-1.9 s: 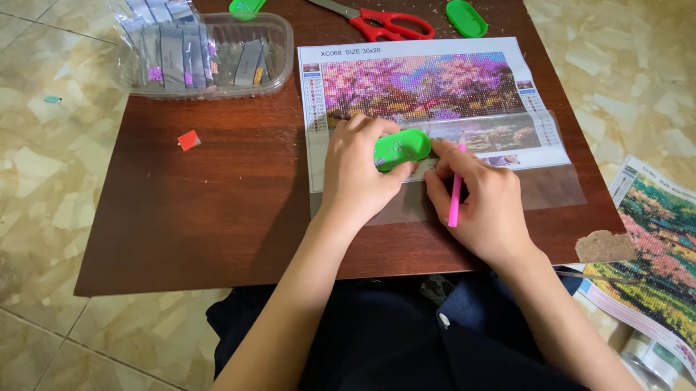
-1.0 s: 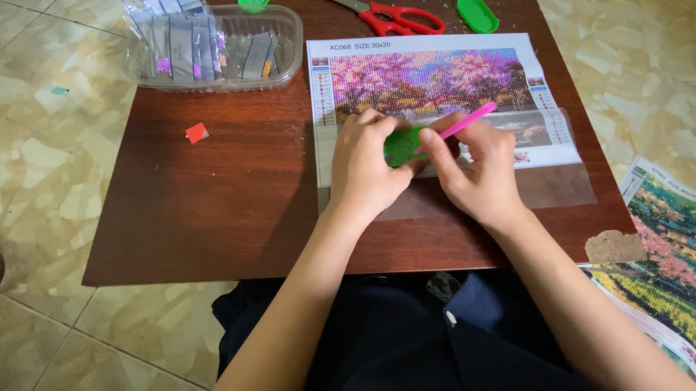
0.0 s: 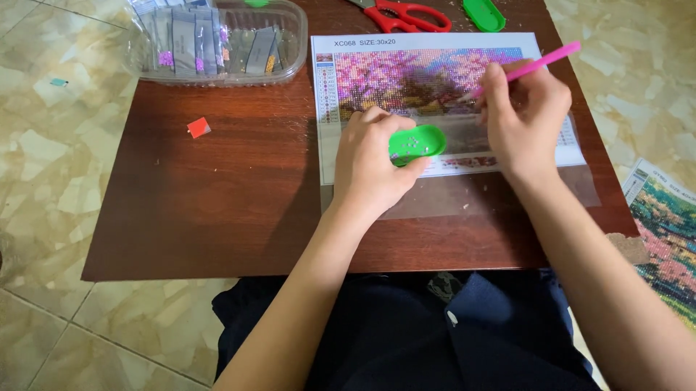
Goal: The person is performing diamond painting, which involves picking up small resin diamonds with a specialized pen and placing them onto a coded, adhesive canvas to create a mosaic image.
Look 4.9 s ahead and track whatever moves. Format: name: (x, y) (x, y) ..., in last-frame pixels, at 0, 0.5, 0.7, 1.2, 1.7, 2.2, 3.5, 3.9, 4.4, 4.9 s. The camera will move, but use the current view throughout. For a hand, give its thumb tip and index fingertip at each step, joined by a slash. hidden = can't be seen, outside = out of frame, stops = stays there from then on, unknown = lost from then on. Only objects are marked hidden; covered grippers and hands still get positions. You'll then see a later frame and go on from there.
pink diamond painting pen: (527, 68) (501, 71) (500, 71) (496, 72) (490, 73) (498, 72) (444, 127) (441, 129) (507, 73) (491, 76)
right hand: (492, 61)/(482, 92) (473, 67)/(471, 90) (471, 68)/(471, 88) (469, 72)/(467, 88) (465, 74)/(469, 89) (469, 70)/(467, 83) (414, 129)/(412, 140) (411, 133)/(409, 143) (483, 66)/(480, 92) (465, 74)/(467, 86)

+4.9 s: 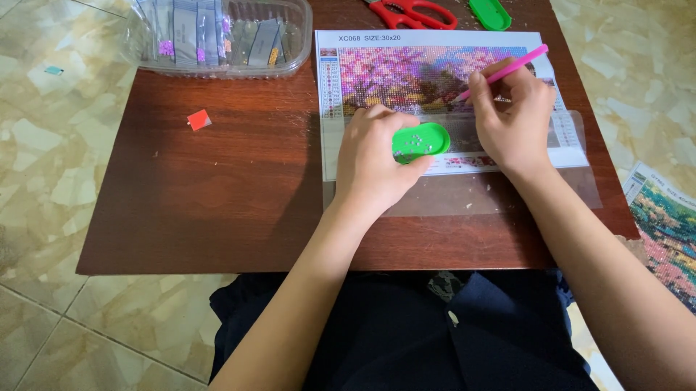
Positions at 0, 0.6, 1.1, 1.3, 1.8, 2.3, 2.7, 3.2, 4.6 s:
pink diamond painting pen: (499, 74) (506, 70) (486, 64) (482, 59) (526, 69) (498, 72) (503, 72) (442, 127) (510, 76)
right hand: (472, 71)/(474, 83) (481, 65)/(481, 81) (463, 70)/(468, 85) (460, 69)/(462, 88) (500, 64)/(493, 74) (469, 69)/(472, 78) (476, 67)/(474, 80) (407, 132)/(407, 141) (484, 72)/(482, 85)

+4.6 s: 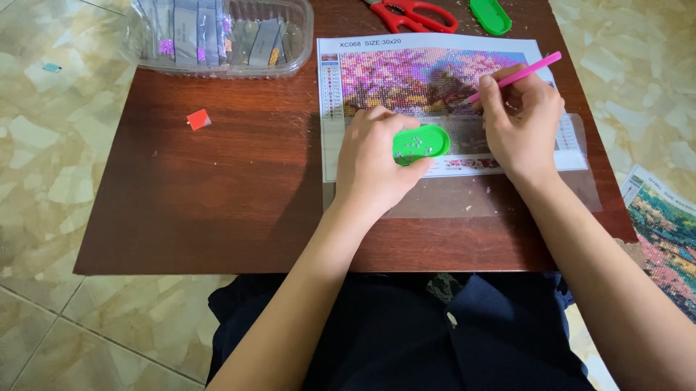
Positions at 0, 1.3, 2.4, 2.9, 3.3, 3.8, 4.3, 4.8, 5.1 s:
pink diamond painting pen: (511, 79) (476, 123) (509, 75) (514, 122) (488, 127) (632, 130) (649, 139) (648, 138) (607, 101)
right hand: (486, 75)/(482, 88) (445, 122)/(439, 129) (483, 73)/(481, 85) (494, 103)/(480, 97) (469, 116)/(462, 118) (614, 103)/(614, 113) (635, 118)/(630, 126) (632, 117)/(630, 126) (590, 83)/(571, 76)

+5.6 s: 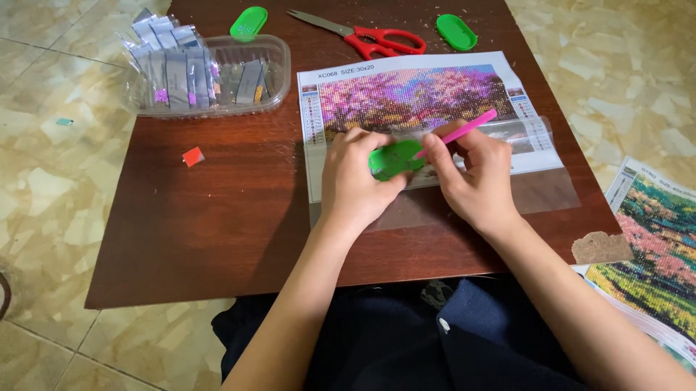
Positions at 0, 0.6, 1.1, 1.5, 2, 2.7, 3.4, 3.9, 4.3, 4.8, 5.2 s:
green diamond tray: (396, 159) (387, 162) (387, 163) (395, 159) (395, 160) (393, 156) (392, 148) stops
pink diamond painting pen: (455, 135) (418, 138) (416, 142) (499, 105) (504, 71) (569, 84) (493, 128) (521, 87) (494, 71) (512, 70) (466, 112)
left hand: (406, 178)/(393, 146) (403, 177)/(391, 149) (403, 174)/(391, 149) (405, 171)/(392, 144) (406, 171)/(391, 145) (404, 168)/(390, 144) (401, 159)/(391, 135) stops
right hand: (429, 135)/(425, 143) (392, 140)/(390, 154) (391, 145)/(387, 158) (472, 100)/(467, 121) (485, 65)/(477, 84) (555, 73)/(543, 89) (469, 122)/(455, 150) (492, 79)/(479, 102) (476, 67)/(469, 85) (490, 65)/(481, 75) (458, 107)/(445, 96)

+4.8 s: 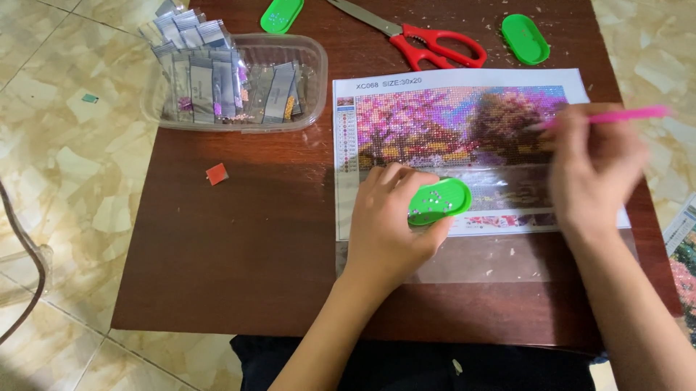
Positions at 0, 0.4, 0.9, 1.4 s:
pink diamond painting pen: (598, 118) (531, 165) (529, 173) (518, 174)
right hand: (571, 108)/(556, 117) (522, 157)/(508, 141) (514, 159)/(513, 156) (498, 169)/(499, 144)

